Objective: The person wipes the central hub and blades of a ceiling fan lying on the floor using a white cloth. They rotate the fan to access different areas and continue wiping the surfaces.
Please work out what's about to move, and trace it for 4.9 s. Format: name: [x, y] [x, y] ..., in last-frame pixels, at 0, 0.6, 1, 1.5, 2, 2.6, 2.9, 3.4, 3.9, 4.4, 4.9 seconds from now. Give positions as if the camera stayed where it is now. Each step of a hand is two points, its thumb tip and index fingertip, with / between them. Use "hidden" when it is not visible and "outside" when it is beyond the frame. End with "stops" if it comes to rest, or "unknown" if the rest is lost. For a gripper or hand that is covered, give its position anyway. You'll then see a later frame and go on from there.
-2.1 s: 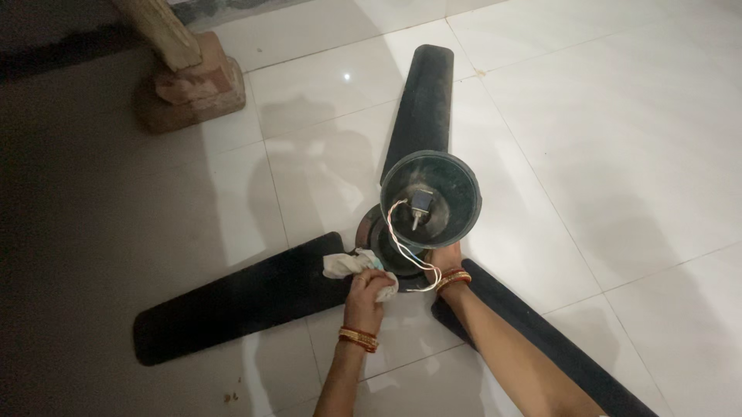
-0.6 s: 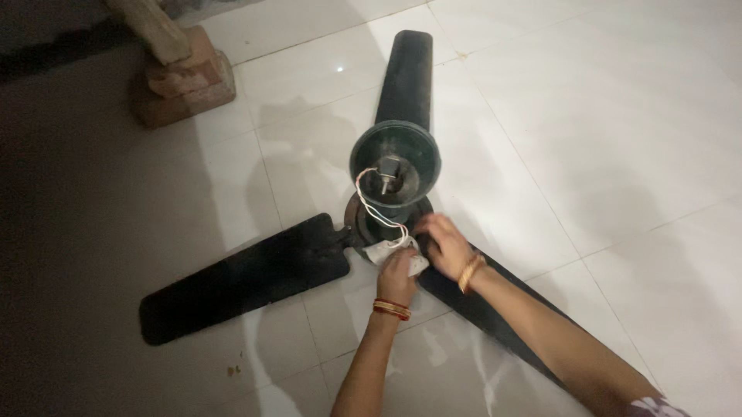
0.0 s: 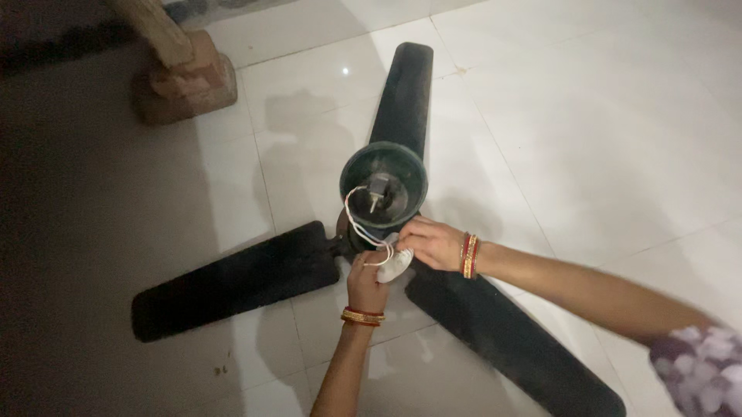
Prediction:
white cloth: [394, 263] [411, 248] [449, 285] [317, 261] [346, 264] [390, 151] [413, 169] [436, 234] [398, 155] [417, 210] [430, 199]
left hand: [385, 268]/[387, 253] [407, 284]/[407, 267] [445, 342]/[449, 330] [305, 275]/[303, 253] [354, 292]/[356, 283] [390, 266]/[360, 241] [383, 266]/[357, 242] [383, 266]/[358, 240] [386, 265]/[359, 240] [377, 260]/[361, 240] [386, 269]/[362, 244]
right hand: [413, 253]/[401, 250] [433, 272]/[415, 261] [472, 320]/[456, 313] [340, 267]/[316, 259] [369, 285]/[360, 270] [408, 169]/[396, 155] [399, 202]/[383, 192] [452, 230]/[432, 228] [391, 211]/[388, 199] [422, 240]/[413, 210] [416, 220]/[415, 213]

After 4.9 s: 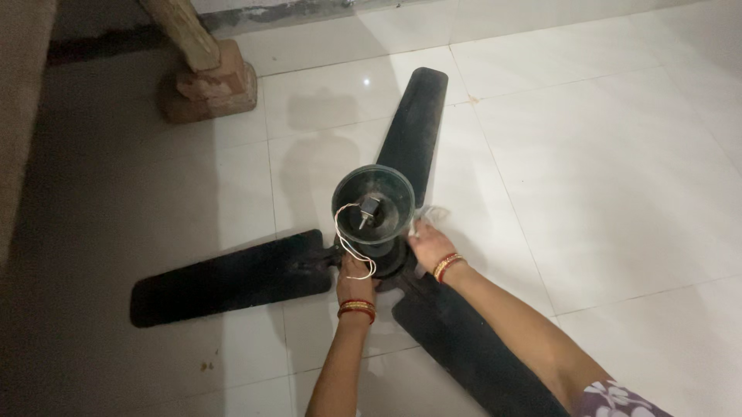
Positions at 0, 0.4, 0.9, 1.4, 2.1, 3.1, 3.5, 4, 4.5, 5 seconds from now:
white cloth: [427, 219] [418, 249] [414, 263] [370, 274] [308, 226] [326, 218] [316, 262] [329, 247] [395, 294] [394, 253]
left hand: [376, 283]/[356, 255] [375, 284]/[349, 247] [356, 294]/[342, 262] [333, 299]/[317, 267] [316, 242]/[313, 218] [336, 222]/[334, 220] [345, 220]/[344, 207] [345, 274]/[350, 255] [409, 319]/[417, 298] [364, 277]/[375, 269]
right hand: [411, 238]/[410, 231] [420, 275]/[425, 266] [411, 293]/[410, 284] [362, 290]/[345, 271] [368, 301]/[347, 285] [416, 293]/[400, 284] [419, 298]/[403, 288] [417, 298]/[403, 290] [440, 303]/[413, 283] [432, 244]/[412, 221]

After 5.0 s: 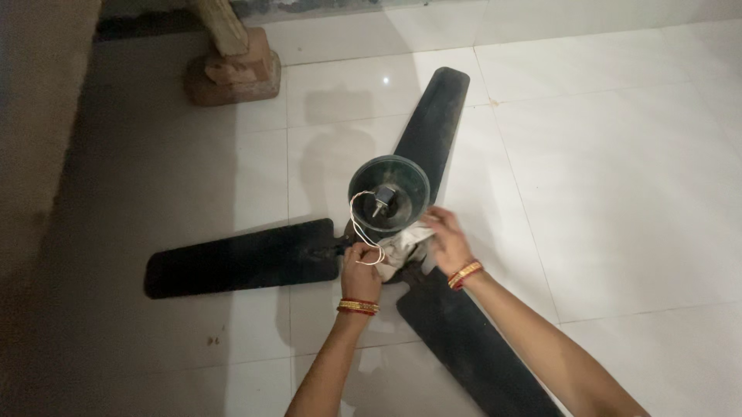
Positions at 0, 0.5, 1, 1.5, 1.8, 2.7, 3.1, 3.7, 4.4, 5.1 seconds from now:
white cloth: [402, 247] [414, 269] [399, 273] [424, 297] [407, 271] [425, 285] [410, 233] [397, 235] [408, 229] [421, 250]
left hand: [371, 269]/[382, 261] [397, 307]/[395, 284] [376, 287]/[381, 269] [408, 336]/[410, 325] [392, 292]/[395, 277] [407, 315]/[414, 305] [377, 236]/[375, 220] [392, 239]/[373, 216] [404, 275]/[387, 236] [403, 266]/[408, 254]
right hand: [440, 241]/[422, 217] [425, 297]/[409, 284] [420, 287]/[406, 270] [427, 328]/[421, 322] [433, 280]/[424, 265] [438, 299]/[430, 292] [441, 231]/[429, 215] [407, 233]/[403, 214] [412, 261]/[412, 231] [445, 254]/[426, 227]

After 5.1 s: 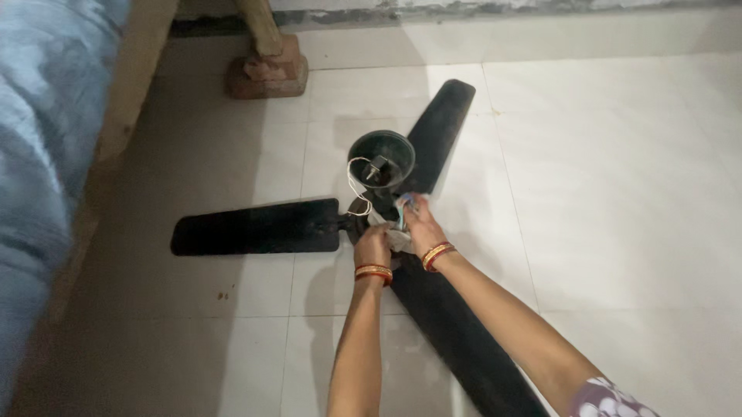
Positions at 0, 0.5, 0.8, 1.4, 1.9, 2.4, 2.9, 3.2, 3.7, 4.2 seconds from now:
white cloth: [397, 227] [407, 287] [443, 176] [362, 278] [468, 222] [381, 269] [397, 265] [378, 298] [402, 273] [395, 248]
left hand: [381, 240]/[386, 231] [383, 292]/[386, 291] [358, 291]/[358, 272] [349, 272]/[346, 264] [356, 272]/[357, 268] [335, 271]/[347, 271] [345, 276]/[354, 276] [346, 278]/[351, 279] [354, 279]/[357, 280] [367, 259]/[363, 248]
right hand: [416, 231]/[402, 207] [421, 269]/[415, 268] [450, 211]/[458, 185] [378, 290]/[360, 287] [473, 216]/[472, 208] [404, 264]/[397, 247] [399, 273]/[393, 256] [397, 266]/[388, 257] [398, 289]/[387, 271] [411, 236]/[410, 214]

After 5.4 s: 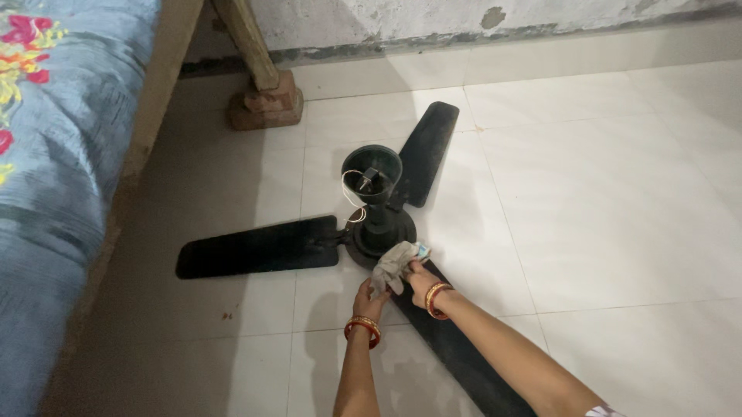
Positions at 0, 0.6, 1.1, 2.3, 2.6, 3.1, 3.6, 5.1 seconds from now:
white cloth: [395, 265] [364, 253] [364, 258] [411, 223] [409, 217] [414, 252] [383, 266] [352, 234]
left hand: [389, 292]/[368, 278] [354, 269]/[347, 261] [376, 293]/[375, 268] [395, 284]/[385, 253] [393, 285]/[386, 253] [397, 291]/[389, 257] [388, 297]/[369, 260] [355, 238]/[348, 226]
right hand: [418, 292]/[404, 273] [382, 272]/[367, 247] [403, 291]/[391, 273] [416, 224]/[407, 215] [407, 234]/[402, 220] [413, 267]/[410, 251] [385, 285]/[373, 272] [386, 256]/[401, 226]

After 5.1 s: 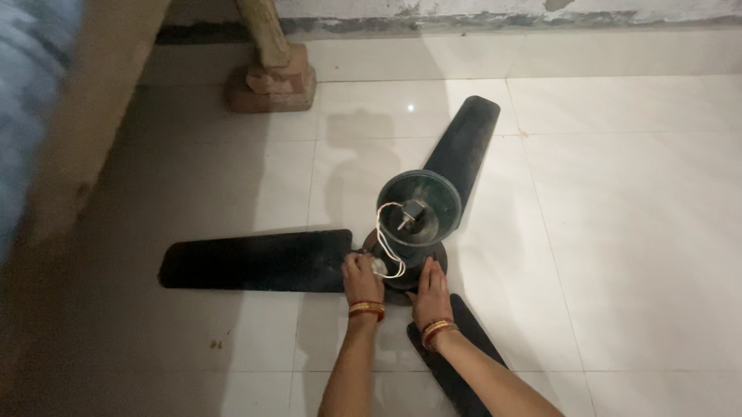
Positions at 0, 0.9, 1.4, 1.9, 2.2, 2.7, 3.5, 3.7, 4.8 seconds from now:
white cloth: [371, 264] [363, 231] [367, 286] [381, 304] [414, 345] [408, 287] [409, 319] [436, 344] [435, 321]
left hand: [375, 268]/[367, 254] [366, 232]/[366, 229] [371, 291]/[366, 282] [390, 304]/[384, 296] [407, 336]/[415, 321] [402, 312]/[404, 285] [406, 348]/[412, 325] [422, 354]/[418, 319] [429, 373]/[436, 337]
right hand: [410, 292]/[431, 258] [412, 293]/[430, 258] [415, 299]/[428, 258] [435, 345]/[442, 303] [425, 342]/[416, 315] [430, 329]/[416, 297] [439, 344]/[421, 331] [436, 357]/[431, 353] [463, 346]/[447, 330]

